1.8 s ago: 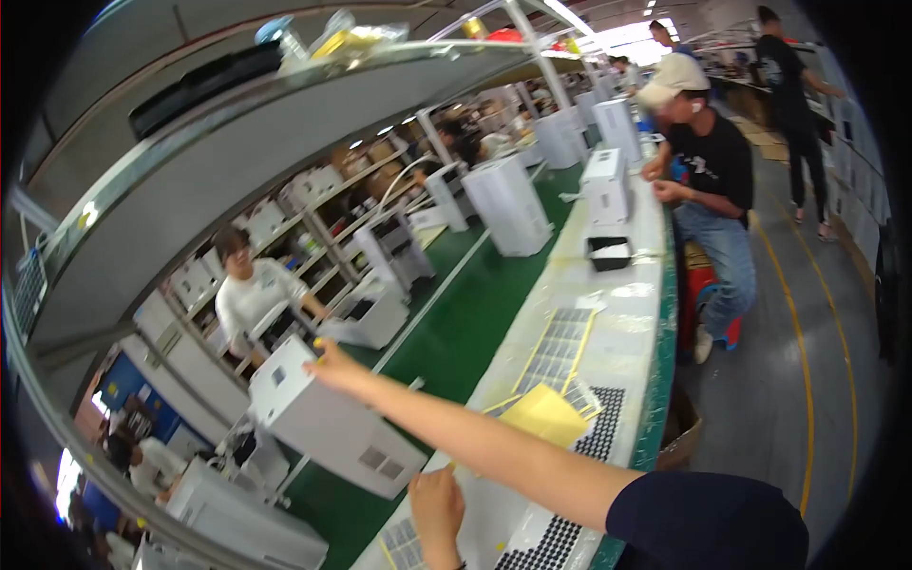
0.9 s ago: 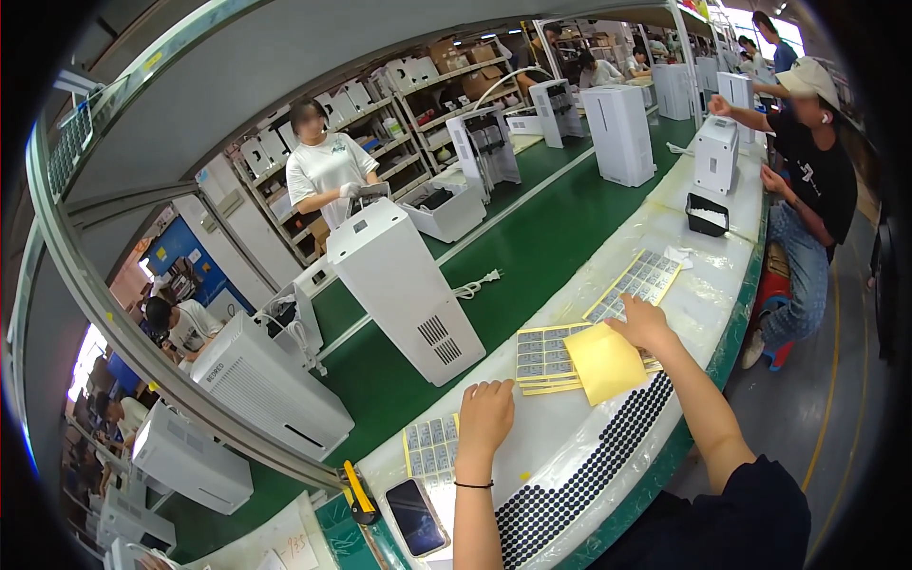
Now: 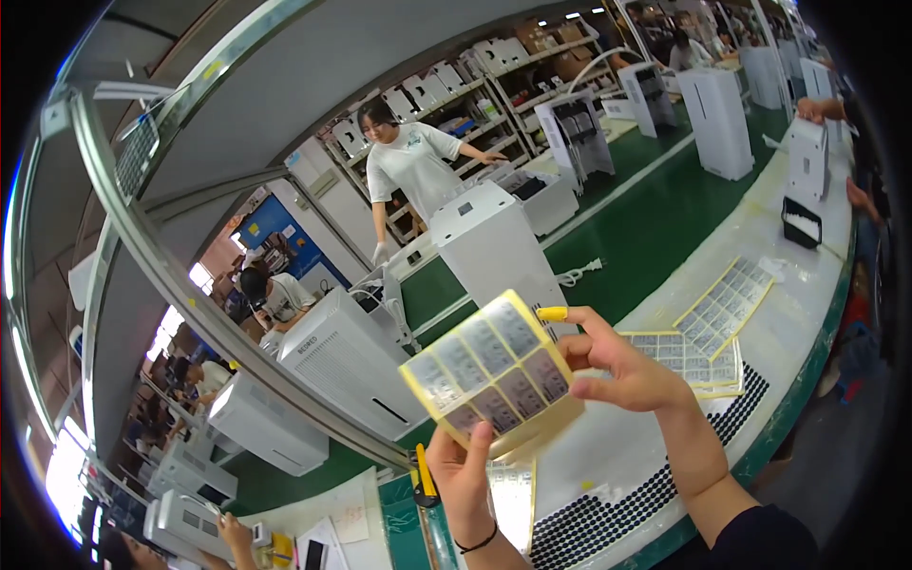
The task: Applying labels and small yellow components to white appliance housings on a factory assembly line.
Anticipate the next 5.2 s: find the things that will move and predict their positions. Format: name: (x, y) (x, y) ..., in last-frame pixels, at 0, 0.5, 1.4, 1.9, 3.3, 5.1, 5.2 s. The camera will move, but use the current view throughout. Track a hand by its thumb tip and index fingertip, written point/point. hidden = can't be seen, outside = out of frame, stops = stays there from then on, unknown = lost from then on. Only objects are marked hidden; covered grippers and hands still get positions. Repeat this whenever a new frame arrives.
half-used yellow label sheet: (492, 378) (542, 362) (547, 420) (556, 417) (563, 388) (555, 404) (556, 403)
left hand: (481, 427)/(474, 406) (521, 411)/(454, 388) (524, 427)/(496, 410) (541, 431)/(496, 405) (539, 424)/(520, 398) (535, 438)/(522, 417) (535, 438)/(522, 417)
right hand: (565, 388)/(547, 322) (568, 350)/(560, 330) (539, 450)/(546, 403) (550, 435)/(539, 395) (555, 409)/(560, 384) (559, 447)/(574, 411) (559, 446)/(574, 409)

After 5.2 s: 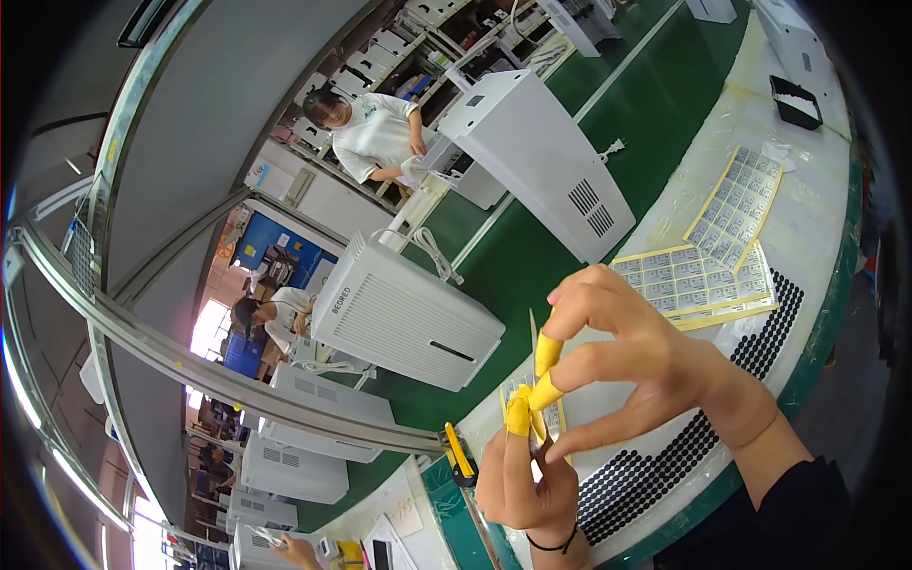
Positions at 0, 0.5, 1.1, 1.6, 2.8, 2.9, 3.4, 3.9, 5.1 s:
white dehumidifier: (406, 313) (406, 313) (406, 313) (406, 313) (406, 313) (406, 313) (406, 313) (443, 260) (420, 266)
half-used yellow label sheet: (539, 399) (539, 395) (542, 392) (519, 412) (618, 419) (645, 414) (720, 299) (712, 327) (712, 327)
silver rating label: hidden hidden hidden hidden hidden hidden (721, 265) (714, 217) (489, 120)
left hand: (536, 426)/(512, 409) (547, 422)/(487, 425) (544, 443)/(485, 428) (527, 449)/(506, 432) (548, 363)/(566, 338) (576, 350)/(594, 335) (630, 257)/(635, 258) (385, 271)/(360, 312) (418, 355)/(420, 329)
right hand: (554, 449)/(562, 405) (551, 454)/(558, 425) (566, 454)/(570, 432) (551, 450)/(553, 428) (582, 363)/(577, 358) (610, 355)/(602, 349) (750, 255)/(763, 247) (721, 215)/(710, 176) (478, 144)/(504, 124)

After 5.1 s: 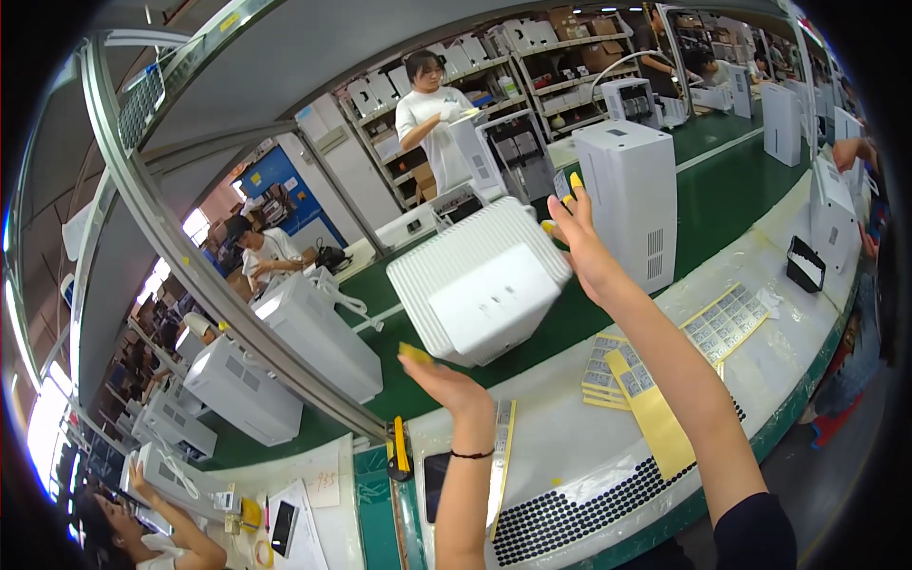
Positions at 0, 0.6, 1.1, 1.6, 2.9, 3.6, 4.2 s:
white dehumidifier: (480, 282) (526, 372) (516, 357) (499, 361) stops
sheet of silver labels: (502, 456) (502, 456) (502, 456) (476, 489) (647, 454) (717, 375) (717, 375)
silver rating label: (561, 187) hidden hidden (561, 283) hidden (687, 320) (515, 248)
left hand: (412, 350)/(418, 328) (462, 411)/(486, 397) (522, 427)/(451, 391) (470, 417)/(452, 397) (606, 492)/(535, 454) (592, 513)/(606, 490) (577, 494)/(588, 483)
right hand: (550, 204)/(566, 193) (632, 297)/(637, 274) (566, 299)/(572, 278) (561, 312)/(583, 277) (675, 470)/(762, 378) (700, 331)/(721, 288) (563, 311)/(572, 227)

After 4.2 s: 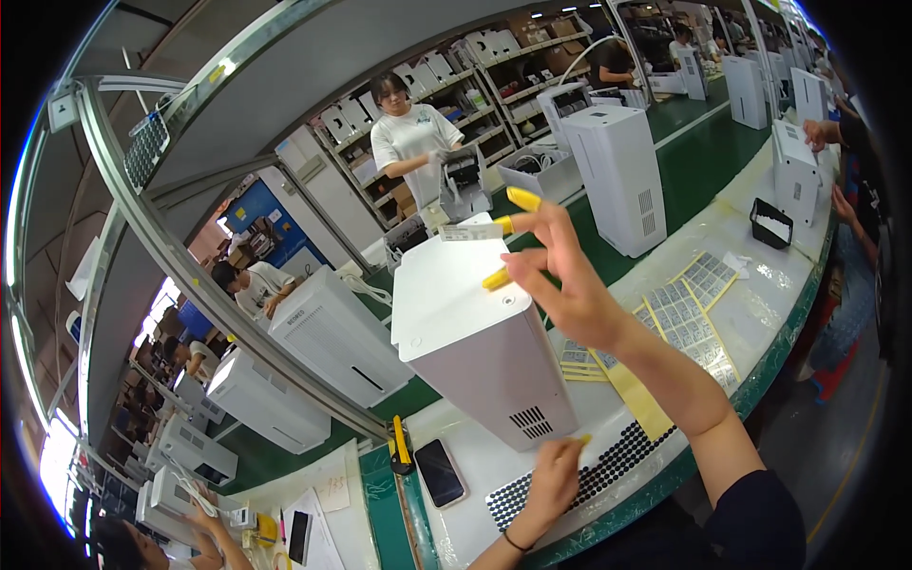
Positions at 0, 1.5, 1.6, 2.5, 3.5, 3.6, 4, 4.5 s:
white dehumidifier: (477, 335) (529, 429) (530, 421) (530, 422) (529, 418) (525, 427) (517, 440) (541, 434)
silver rating label: (470, 231) (540, 466) (540, 452) (539, 453) (539, 452) (543, 481) (537, 461) (544, 447)
left hand: (570, 457)/(578, 443) (535, 556)/(438, 525) (533, 546)/(444, 512) (531, 542)/(445, 509) (530, 556)/(439, 520) (532, 560)/(436, 527) (496, 564)/(413, 554) (422, 402)/(364, 381)
right hand: (513, 274)/(513, 209) (515, 453)/(457, 412) (512, 446)/(459, 403) (514, 446)/(459, 403) (518, 449)/(480, 429) (529, 460)/(494, 455) (507, 386)/(476, 320) (516, 363)/(497, 295)

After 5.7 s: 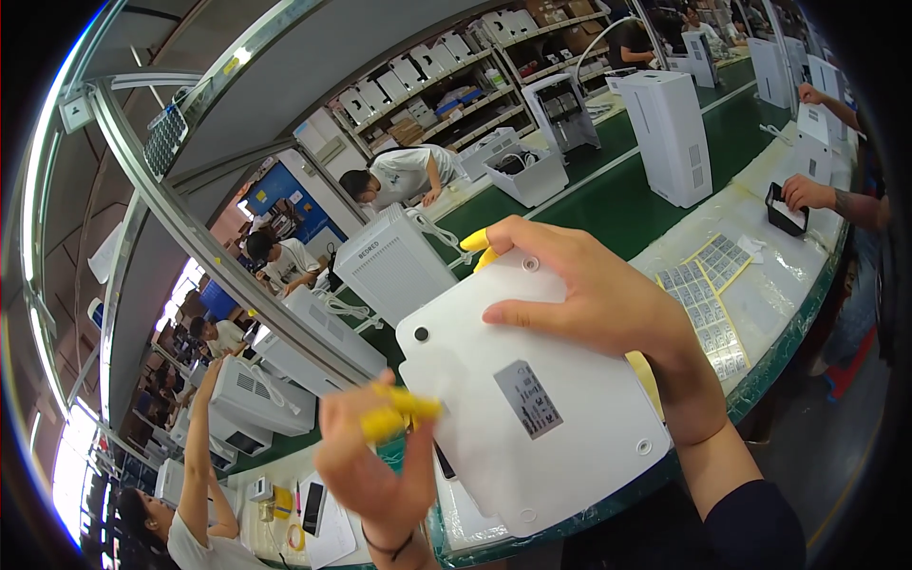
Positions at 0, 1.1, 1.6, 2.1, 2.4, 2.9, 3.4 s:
white dehumidifier: (530, 388) (507, 366) (519, 374) (530, 374) (497, 352) stops
silver rating label: (527, 398) (498, 360) (507, 368) (524, 382) (473, 345) (478, 340) (480, 338)
black round rubber foot pad: (422, 333) (399, 303) (407, 308) (420, 309) hidden hidden hidden
black round rubber foot pad: hidden (503, 487) (511, 494) (524, 506) (475, 477) (479, 475) (484, 474)
left hand: (428, 424)/(387, 418) (489, 508)/(490, 510) (404, 314)/(378, 273) (412, 319)/(378, 265) (378, 280)/(368, 257) (389, 283)/(373, 257) (390, 281)/(374, 259)
right hand: (494, 317)/(482, 251) (474, 273)/(475, 222) (482, 275)/(482, 229) (495, 278)/(483, 237) (565, 245)/(553, 231) (597, 453)/(589, 446) (594, 457)/(580, 446)

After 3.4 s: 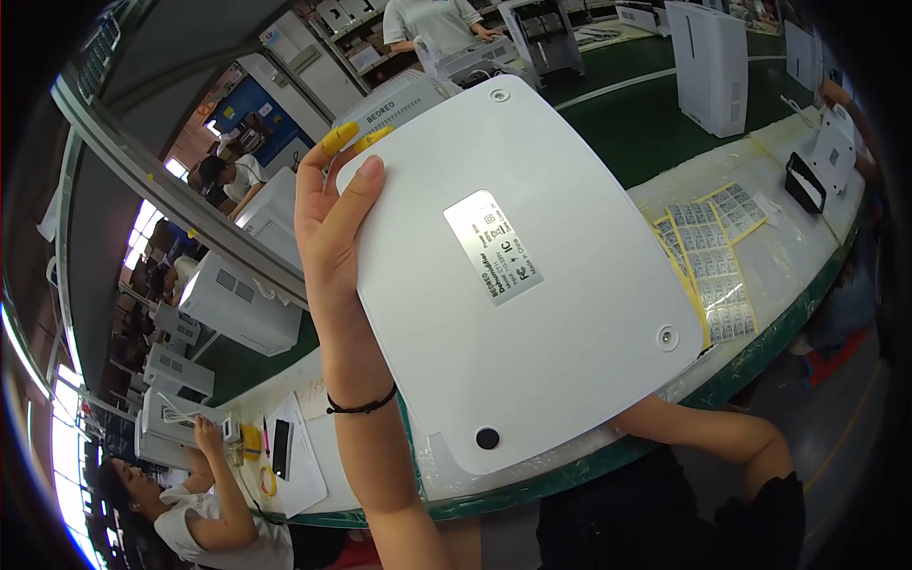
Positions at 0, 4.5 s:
white dehumidifier: (513, 271) (545, 282)
silver rating label: (493, 248) (528, 266)
black round rubber foot pad: (487, 439) (521, 429)
left hand: (369, 158)/(350, 133) (393, 181)/(413, 156)
right hand: (595, 404)/(581, 388) (693, 361)/(716, 352)

